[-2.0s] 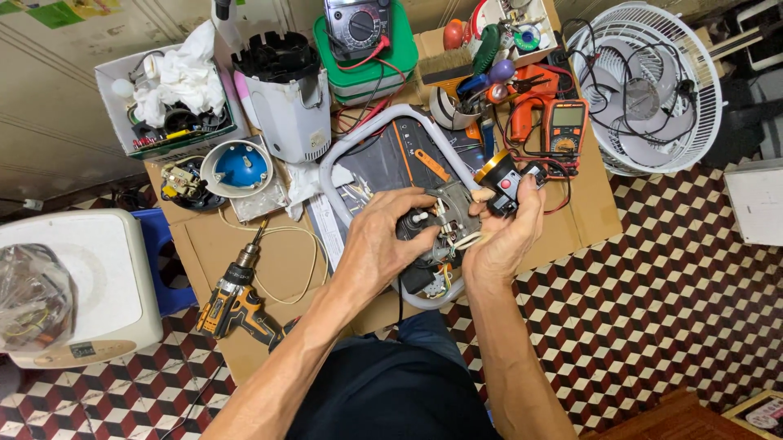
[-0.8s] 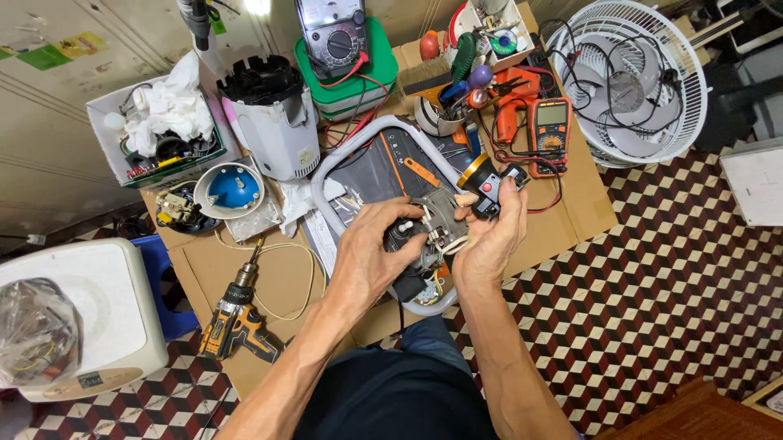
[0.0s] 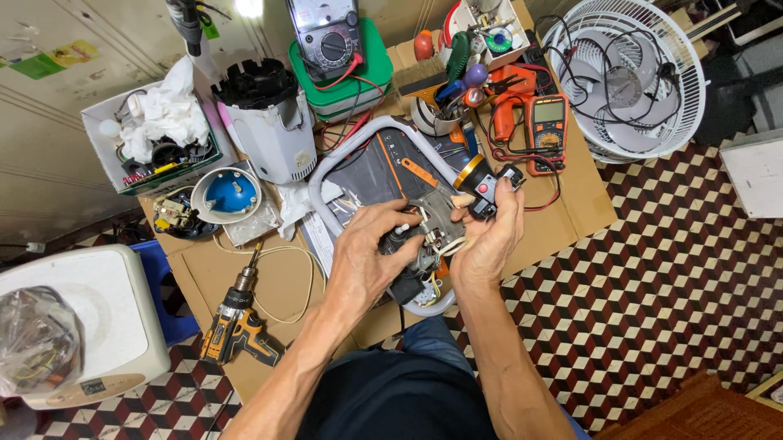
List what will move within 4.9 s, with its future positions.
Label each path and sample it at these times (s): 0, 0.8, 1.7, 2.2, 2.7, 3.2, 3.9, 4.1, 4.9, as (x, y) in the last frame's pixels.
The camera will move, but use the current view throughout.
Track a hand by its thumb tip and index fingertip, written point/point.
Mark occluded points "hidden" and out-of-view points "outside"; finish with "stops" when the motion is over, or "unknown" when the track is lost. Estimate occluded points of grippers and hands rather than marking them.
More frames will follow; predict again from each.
grey electric motor with wires: (427, 231) (431, 233) (432, 242) (432, 236) (438, 228) (443, 221) (442, 220) (445, 219) (431, 230)
black and gold headlamp: (483, 185) (485, 181) (502, 197) (531, 211) (528, 222) (530, 205) (532, 206) (515, 201) hidden
left hand: (419, 244)/(416, 218) (420, 243)/(417, 209) (407, 256)/(402, 219) (412, 266)/(419, 250) (413, 246)/(415, 230) (413, 251)/(414, 231) (414, 250)/(415, 231) (416, 252)/(417, 234) (417, 244)/(417, 227)
right hand: (511, 182)/(498, 181) (509, 180)/(498, 179) (530, 197)/(513, 191) (552, 208)/(541, 204) (536, 220)/(536, 214) (540, 201)/(536, 198) (554, 205)/(539, 198) (524, 200)/(515, 190) (456, 238)/(459, 217)

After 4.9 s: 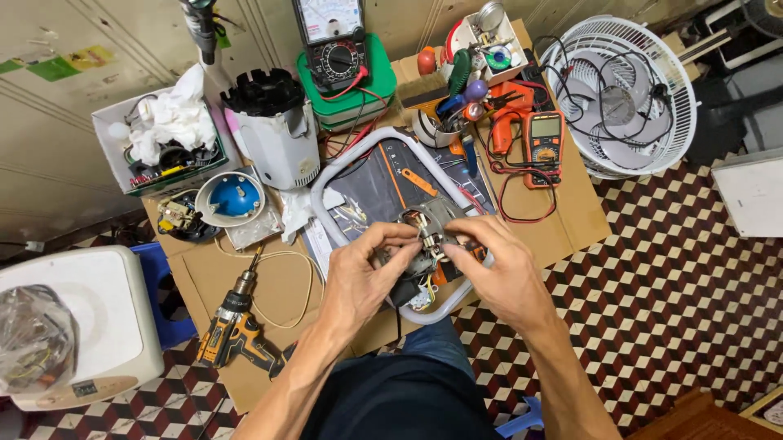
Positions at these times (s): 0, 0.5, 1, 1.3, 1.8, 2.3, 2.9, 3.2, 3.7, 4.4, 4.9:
left hand: (414, 251)/(414, 234) (419, 253)/(417, 240) (421, 256)/(422, 240) (424, 257)/(424, 243) (425, 257)/(423, 246) (429, 254)/(426, 241) (431, 256)/(430, 239) (434, 254)/(431, 237) (436, 250)/(429, 236) (436, 248)/(428, 237) (427, 256)/(425, 241)
right hand: (452, 245)/(455, 225) (444, 248)/(444, 231) (448, 242)/(446, 232) (449, 244)/(447, 232) (448, 245)/(446, 235) (450, 243)/(446, 234) (452, 239)/(451, 234) (450, 237)/(451, 238) (455, 228)/(467, 224) (452, 234)/(449, 233) (480, 220)/(474, 220)

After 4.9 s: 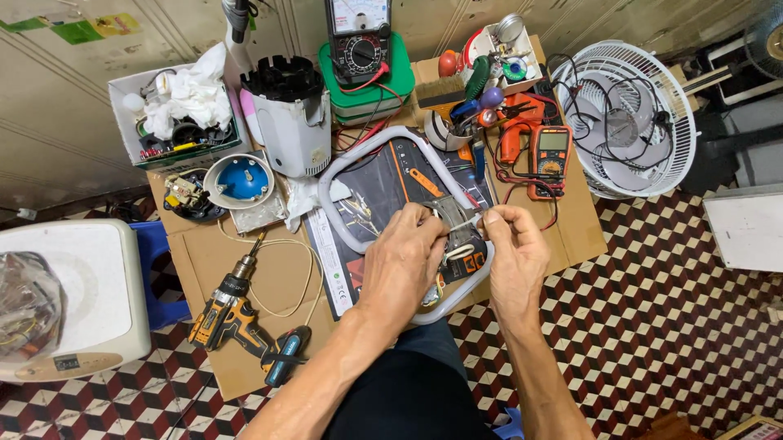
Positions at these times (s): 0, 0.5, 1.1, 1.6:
grey electric motor with wires: (447, 230) (433, 230) (432, 232) (429, 235)
left hand: (443, 245)/(442, 230) (424, 233)/(419, 193) (432, 238)/(422, 203) (432, 242)/(423, 210)
right hand: (493, 216)/(486, 216) (457, 224)/(456, 223) stops

